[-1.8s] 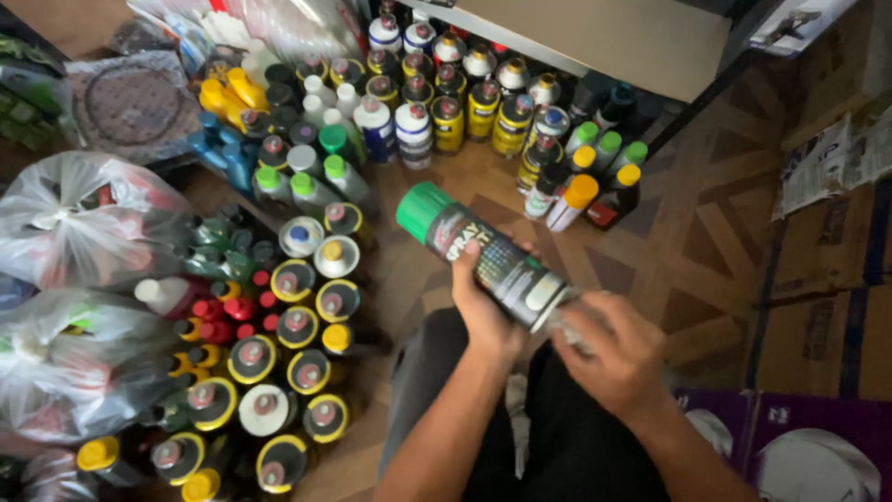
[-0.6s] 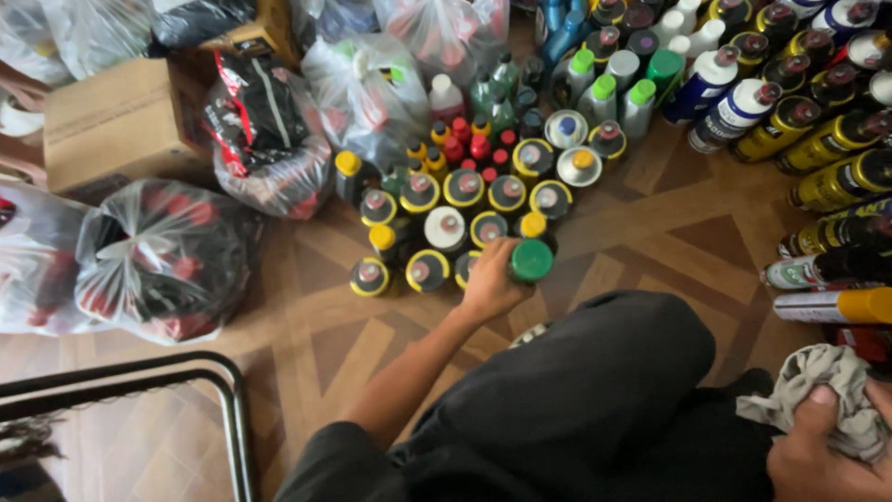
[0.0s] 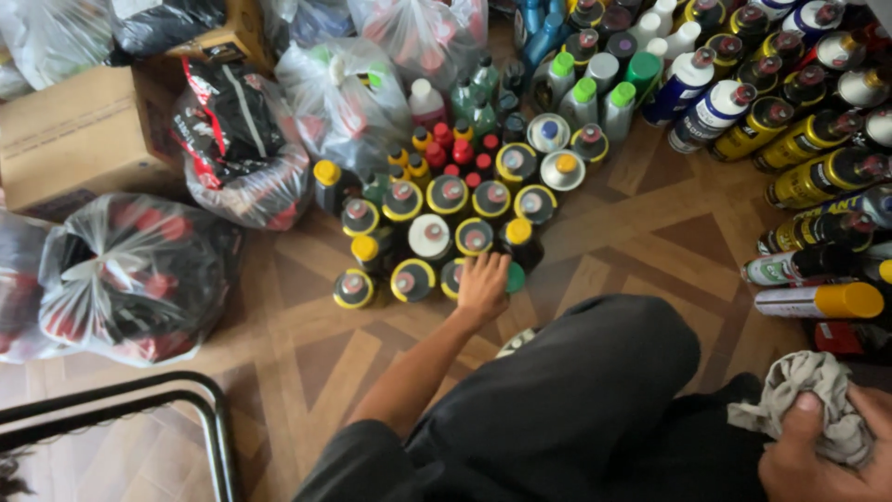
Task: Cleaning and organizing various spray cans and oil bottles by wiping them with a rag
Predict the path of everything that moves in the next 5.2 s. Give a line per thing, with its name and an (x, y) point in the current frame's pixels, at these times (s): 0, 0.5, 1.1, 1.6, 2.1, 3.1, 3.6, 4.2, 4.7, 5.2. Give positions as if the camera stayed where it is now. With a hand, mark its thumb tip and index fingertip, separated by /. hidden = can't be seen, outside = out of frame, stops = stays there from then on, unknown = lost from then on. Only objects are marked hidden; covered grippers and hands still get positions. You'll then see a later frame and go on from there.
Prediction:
black spray can with green cap: (511, 280) (577, 259) stops
light gray rag: (811, 402) outside (772, 376) (829, 406) outside outside outside (831, 358) (842, 381) outside
white spray can with orange cap: (817, 301) (817, 301) (814, 348) (869, 364) outside (852, 339) (879, 324) (839, 356) (825, 367) (844, 385)
left hand: (499, 287)/(505, 260) (489, 307)/(485, 264) (496, 296)/(491, 257) (702, 332)/(725, 271) (837, 379)/(884, 311) (815, 400)/(851, 333) (826, 378)/(840, 303) (818, 303)/(856, 295) (809, 316)/(833, 323) (829, 334)/(858, 346)
right hand: (813, 397)/(844, 383) outside (785, 343)/(828, 360) (829, 369)/(890, 368) outside (868, 405)/outside outside (775, 377)/(820, 349) (784, 406)/(833, 368) outside

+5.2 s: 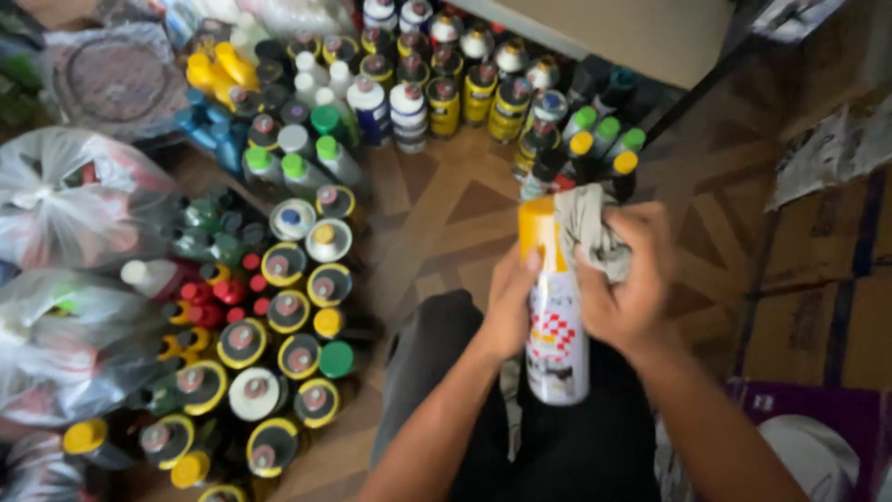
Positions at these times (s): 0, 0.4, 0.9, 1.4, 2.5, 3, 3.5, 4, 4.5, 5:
light gray rag: (591, 230) (591, 230) (578, 232) (553, 251) (571, 298) (567, 300) (588, 289) (580, 287) (586, 285) (706, 236)
white spray can with orange cap: (555, 301) (552, 294) (550, 293) (544, 272) (475, 210) (469, 220) (373, 188) (379, 270) (384, 270) (375, 272)
left hand: (539, 253)/(563, 241) (520, 242)/(548, 247) (525, 251)/(542, 224) (511, 238)/(533, 239) (439, 179)/(480, 173) (426, 188)/(473, 181) (410, 185)/(347, 164) (394, 283)/(373, 251) (385, 280)/(376, 250) (383, 268)/(377, 258)
right hand: (576, 249)/(594, 217) (582, 249)/(598, 217) (570, 253)/(583, 226) (533, 276)/(554, 247) (551, 288)/(568, 269) (552, 297)/(573, 278) (597, 266)/(613, 255) (594, 268)/(598, 251) (600, 269)/(604, 248) (741, 198)/(753, 165)

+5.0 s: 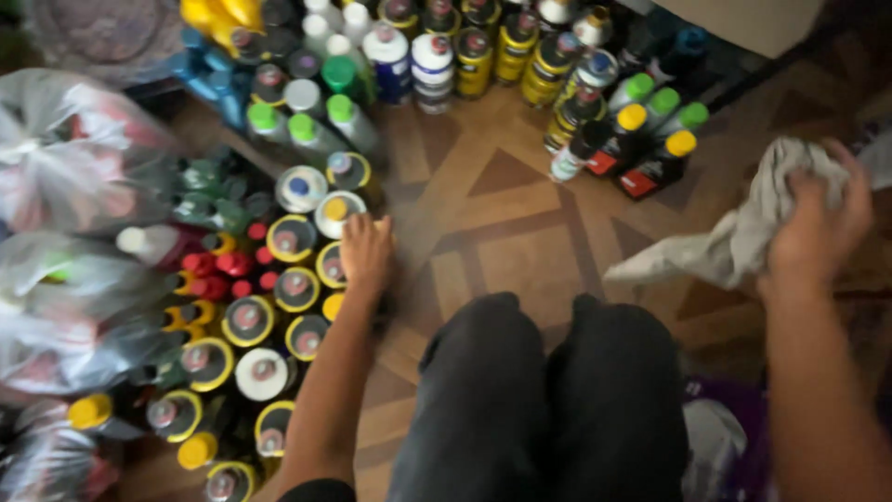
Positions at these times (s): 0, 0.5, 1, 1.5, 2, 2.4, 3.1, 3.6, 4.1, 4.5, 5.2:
light gray rag: (753, 223) (671, 219) (651, 210) (652, 234) (808, 306) (591, 276) (639, 261) (593, 357) (618, 318) (626, 258) (570, 268)
black oil bottle with yellow cap and red label: (658, 166) (658, 166) (642, 162) (653, 188) hidden (496, 332) (488, 430) (492, 301) (512, 315) (575, 304) (484, 303)
left hand: (385, 234)/(379, 223) (400, 279)/(377, 218) (400, 280)/(369, 241) (396, 280)/(369, 249) (685, 317)/(645, 206) (540, 234)/(541, 212) (565, 271)/(567, 235) (499, 226)/(535, 218) (470, 210)/(517, 191) (522, 286)/(552, 285) (470, 241)/(505, 254)
right hand: (803, 181)/(825, 143) (662, 178)/(684, 163) (638, 188)/(666, 162) (642, 203)/(665, 184) (763, 315)/(806, 205) (581, 302)/(584, 247) (603, 287)/(630, 213) (585, 384)/(562, 356) (613, 323)/(598, 298) (605, 298)/(635, 260) (564, 285)/(593, 239)

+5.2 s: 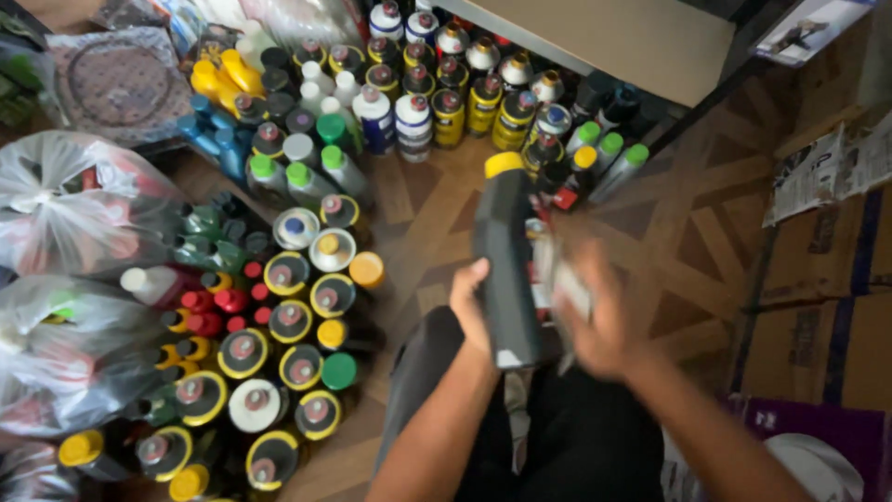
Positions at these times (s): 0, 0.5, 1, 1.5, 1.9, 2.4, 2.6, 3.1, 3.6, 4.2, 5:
light gray rag: (560, 282) (563, 258) (617, 314) (643, 292) (537, 326) (573, 271) (581, 274) (546, 271) (601, 228) (644, 281) (645, 307)
black oil bottle with yellow cap and red label: (513, 265) (519, 272) (553, 257) (539, 275) (521, 240) (562, 279) (534, 264) (559, 273) (595, 309) (584, 298) (597, 335)
left hand: (480, 260)/(508, 271) (488, 283)/(504, 267) (554, 288)/(475, 211) (477, 298)/(511, 272) (481, 263)/(523, 268) (533, 283)/(544, 277) (497, 263)/(529, 273) (498, 253)/(553, 251) (517, 284)/(594, 261) (588, 384)/(602, 304) (581, 403)/(610, 337)
right hand: (557, 296)/(576, 256) (551, 272)/(562, 254) (543, 338)/(596, 281) (584, 300)/(621, 262) (532, 335)/(515, 296) (559, 263)/(562, 240) (564, 281)/(570, 254) (530, 298)/(538, 273) (587, 222)/(587, 198) (635, 277)/(655, 240) (586, 276)/(614, 250)

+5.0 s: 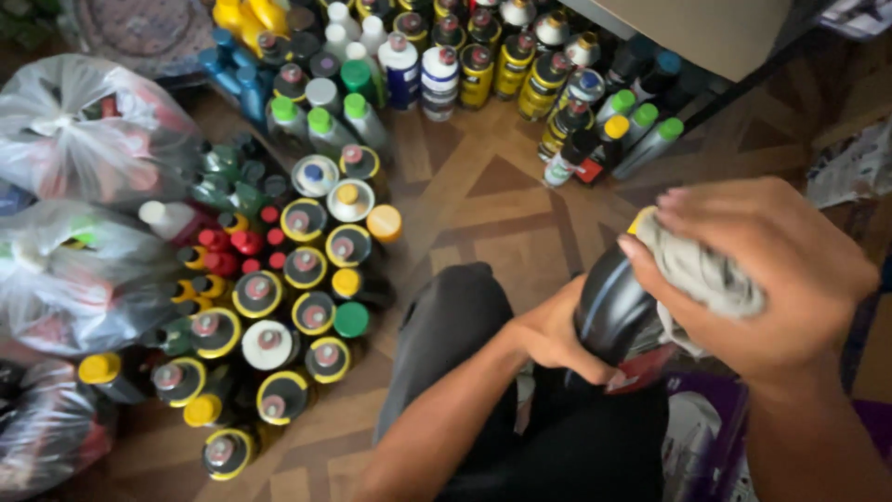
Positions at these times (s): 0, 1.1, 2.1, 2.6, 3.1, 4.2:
light gray rag: (697, 276) (706, 282) (578, 284) hidden hidden (579, 232)
black oil bottle with yellow cap and red label: (624, 307) (559, 243) (359, 366) (380, 408) stops
white and green spray can with black cap: (567, 159) (567, 159) (567, 159) (567, 159) (567, 159) (588, 168)
left hand: (601, 374)/(637, 310) (582, 319)/(577, 246) (382, 366)/(362, 341) (356, 370)/(331, 343) (475, 241)/(461, 221) (644, 267)/(604, 248)
right hand: (631, 239)/(672, 211) (728, 245)/(744, 249) (611, 231)/(599, 237) unknown

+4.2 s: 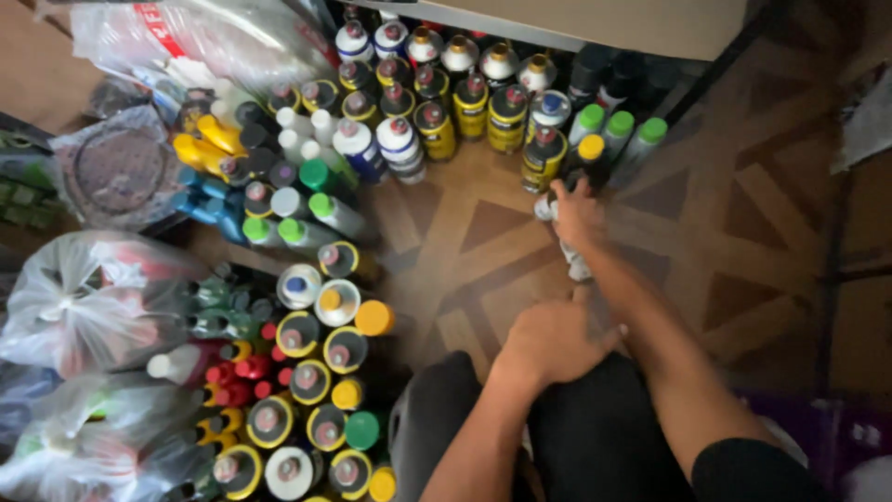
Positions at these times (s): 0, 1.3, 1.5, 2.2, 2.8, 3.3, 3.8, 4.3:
light gray rag: (574, 257) (654, 466) (623, 440) (568, 433) (741, 459) (575, 381) (550, 357) (512, 342)
white and green spray can with black cap: (555, 199) outside outside outside outside (526, 492) (490, 442) (490, 427)
left hand: (618, 334)/(576, 307) (610, 426)/(564, 348) (599, 424)/(552, 354) (574, 413)/(522, 350) (620, 455)/(586, 391) (503, 352)/(547, 313) (468, 367)/(489, 303) (487, 345)/(490, 296)
right hand: (558, 224)/(557, 189) (622, 422)/(583, 360) (587, 455)/(568, 400) (561, 481)/(527, 406) outside/(770, 421) (583, 429)/(577, 363) (567, 380)/(541, 326) (532, 371)/(532, 320)

